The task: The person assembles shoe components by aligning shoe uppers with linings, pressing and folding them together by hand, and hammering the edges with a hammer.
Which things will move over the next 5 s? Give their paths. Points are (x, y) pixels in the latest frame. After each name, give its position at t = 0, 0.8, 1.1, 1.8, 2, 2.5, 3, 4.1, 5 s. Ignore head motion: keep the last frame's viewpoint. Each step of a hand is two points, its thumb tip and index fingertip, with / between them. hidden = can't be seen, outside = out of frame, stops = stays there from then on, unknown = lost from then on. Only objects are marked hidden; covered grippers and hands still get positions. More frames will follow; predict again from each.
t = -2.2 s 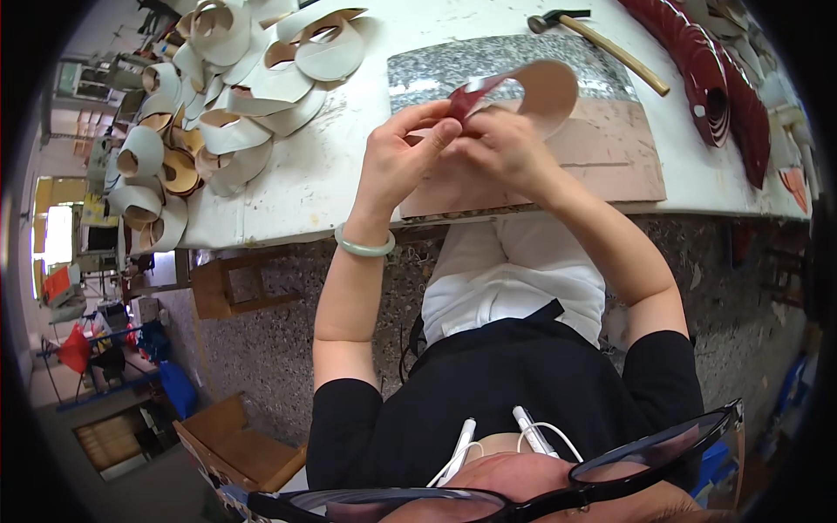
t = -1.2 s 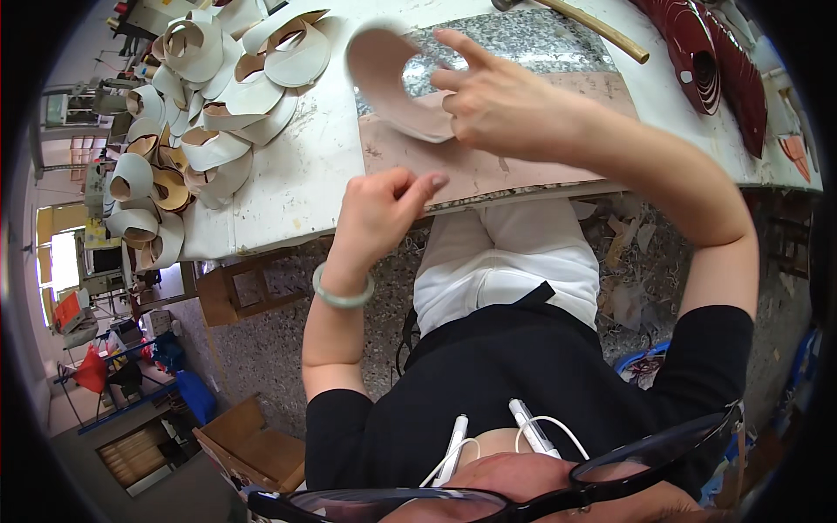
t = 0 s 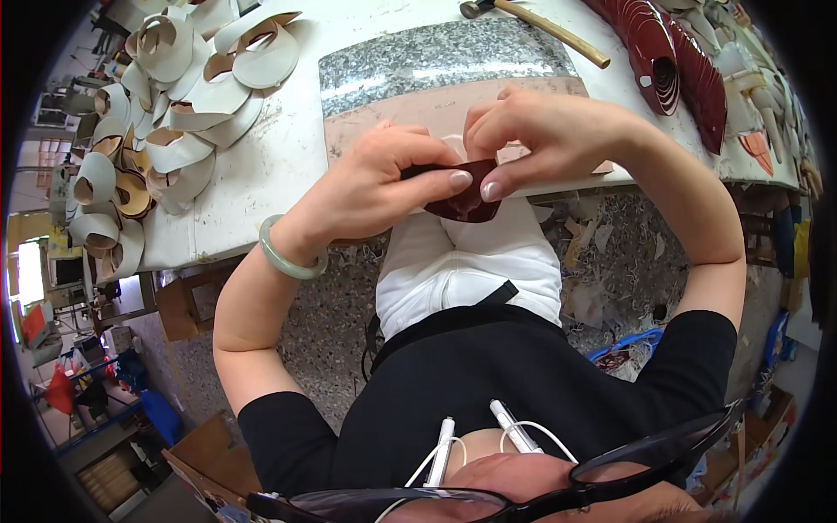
glossy red shoe upper with beige lining: (460, 183) (464, 127) (457, 137) (489, 119) (483, 122) (395, 125) (339, 160) (353, 149) outside
wooden-handled hammer: (539, 25) outside (509, 72) (532, 115) (512, 109) (426, 114) (367, 135) (508, 61) (602, 16)
left hand: (460, 192)/(459, 185) (427, 79)/(424, 68) (427, 92)/(428, 86) (463, 76)/(469, 65) (437, 102)/(443, 90) (357, 156)/(342, 160) (344, 189)/(315, 179) (288, 177)/(279, 163) (270, 105)/(265, 93)
right hand: (492, 203)/(505, 181) (543, 31)/outside (542, 115)/(520, 77) (553, 155)/(527, 114) (544, 150)/(518, 106) (484, 149)/(448, 115) (452, 157)/(408, 127) (530, 95)/(522, 68) (714, 131)/(726, 126)

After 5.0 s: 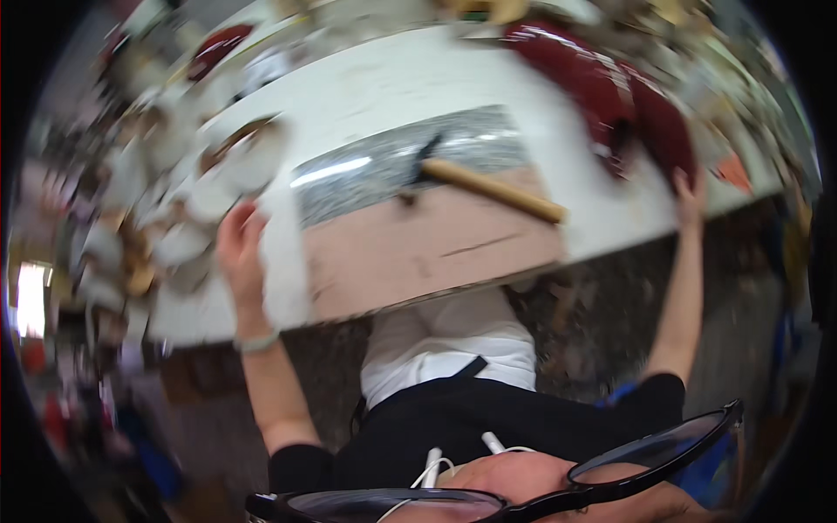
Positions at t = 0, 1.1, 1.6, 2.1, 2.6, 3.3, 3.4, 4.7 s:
red shoe upper with white backing and beige lining: hidden (303, 90) (412, 171) (432, 194) (416, 259) (371, 239) (371, 237) (328, 249)
white shoe upper with tan lining: hidden (262, 53) (251, 89) (263, 155) stops
left hand: (254, 217)/(250, 204) (250, 89)/(227, 66) (225, 98)/(217, 95) (324, 152)/(308, 132) (362, 254)/(361, 235) (313, 208)/(325, 227) (310, 211)/(325, 225) (324, 285)/(344, 254)
right hand: (679, 171)/(692, 160) (376, 127)/(386, 93) (424, 139)/(414, 130) (415, 247)/(392, 228) (366, 263)/(363, 248) (374, 270)/(354, 270) (371, 260)/(350, 258) (350, 225)/(352, 250)

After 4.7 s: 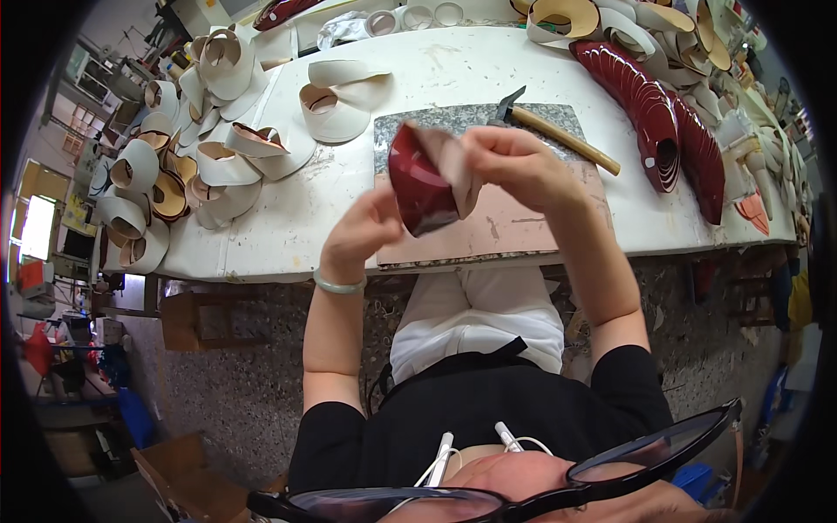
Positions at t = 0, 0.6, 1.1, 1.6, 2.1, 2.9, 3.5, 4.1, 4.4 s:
red shoe upper with white backing and beige lining: (429, 177) (419, 189) (421, 184) (457, 193) (439, 196) (419, 238) (480, 182) (470, 181) (470, 177)
left hand: (410, 214)/(430, 193) (358, 183)/(392, 170) (383, 200)/(407, 195) (418, 187)/(451, 195) (397, 194)/(427, 182) (345, 219)/(359, 204) (458, 230)/(454, 228) (454, 218)/(444, 205) (453, 220)/(447, 208)
right hand: (469, 152)/(460, 178) (466, 180)/(465, 179) (467, 191)/(451, 194) (483, 151)/(477, 171) (455, 154)/(462, 178) (457, 276)/(461, 253) (500, 235)/(500, 231) (493, 218)/(501, 218) (492, 211)/(492, 203)

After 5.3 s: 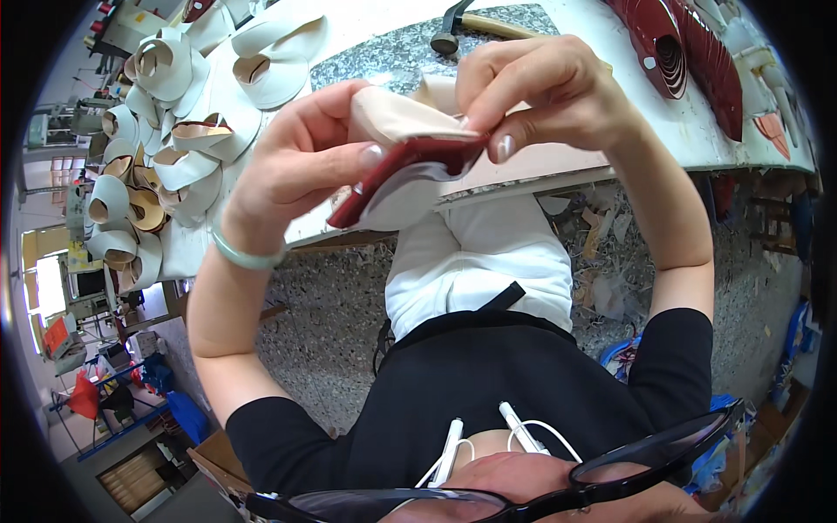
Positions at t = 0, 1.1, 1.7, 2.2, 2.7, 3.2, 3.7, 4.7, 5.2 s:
red shoe upper with white backing and beige lining: (408, 150) (419, 101) (397, 106) (373, 116) (372, 128) (377, 123) (390, 140) (441, 127) (446, 147)
left hand: (365, 154)/(404, 102) (418, 144)/(405, 142) (397, 145)/(391, 139) (379, 163)/(377, 159) (373, 155)/(367, 146) (367, 153)/(357, 150) (300, 65)/(301, 62) (372, 140)/(363, 146) (401, 147)/(423, 116)
right hand: (497, 139)/(468, 115) (473, 156)/(452, 141) (450, 156)/(436, 148) (430, 174)/(432, 169) (420, 170)/(409, 160) (405, 167)/(402, 161) (433, 120)/(423, 140) (509, 116)/(502, 108) (447, 87)/(447, 78)

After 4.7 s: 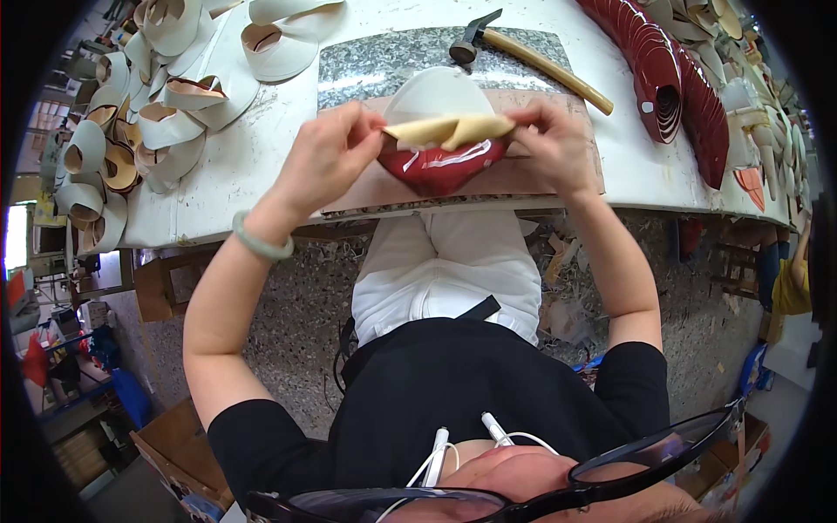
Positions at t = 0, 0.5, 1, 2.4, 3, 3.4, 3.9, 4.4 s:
red shoe upper with white backing and beige lining: (442, 133) (440, 154) (435, 155) (439, 161) (457, 180) (455, 180) (454, 178) (447, 179)
left hand: (373, 134)/(363, 138) (397, 146)/(425, 120) (393, 148)/(418, 140) (439, 135)/(427, 105) (441, 170)/(444, 157) (449, 168)/(441, 152) (456, 161)/(428, 155) (431, 157)/(412, 155)
right hand: (506, 134)/(502, 125) (449, 97)/(451, 87) (439, 100)/(439, 96) (456, 144)/(465, 141) (492, 193)/(505, 175) (479, 182)/(498, 173) (477, 161)/(491, 152) (493, 205)/(471, 177)

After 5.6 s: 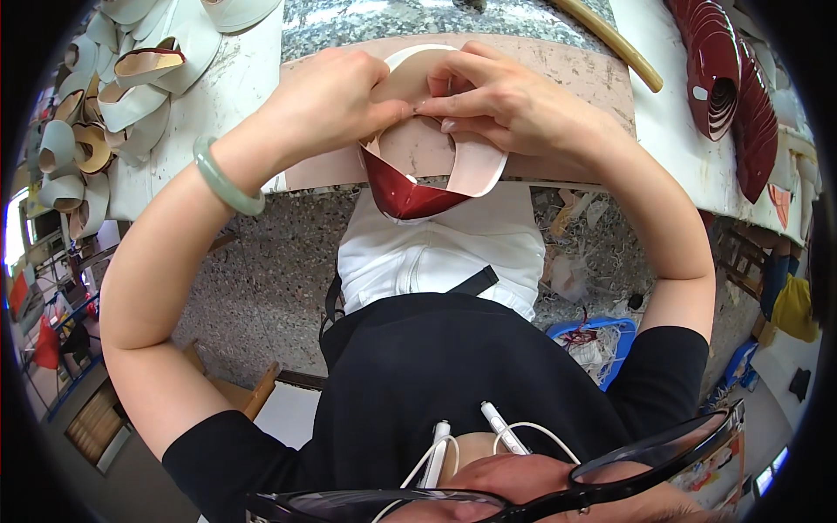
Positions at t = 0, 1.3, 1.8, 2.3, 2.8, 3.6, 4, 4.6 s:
red shoe upper with white backing and beige lining: (429, 133) (369, 117) (369, 117) (364, 134) (375, 144) (420, 78) (429, 81) (428, 94)
left hand: (391, 111)/(365, 97) (322, 102)/(291, 104) (311, 118)/(291, 116) (304, 123)/(297, 108) (328, 156)/(340, 104) (350, 97)/(349, 48) (356, 96)/(352, 49) (339, 89)/(347, 53)
right hand: (459, 126)/(426, 112) (405, 97)/(368, 87) (397, 97)/(357, 89) (357, 98)/(322, 74) (359, 105)/(350, 88) (367, 101)/(362, 80) (382, 110)/(372, 87) (417, 112)/(390, 49)

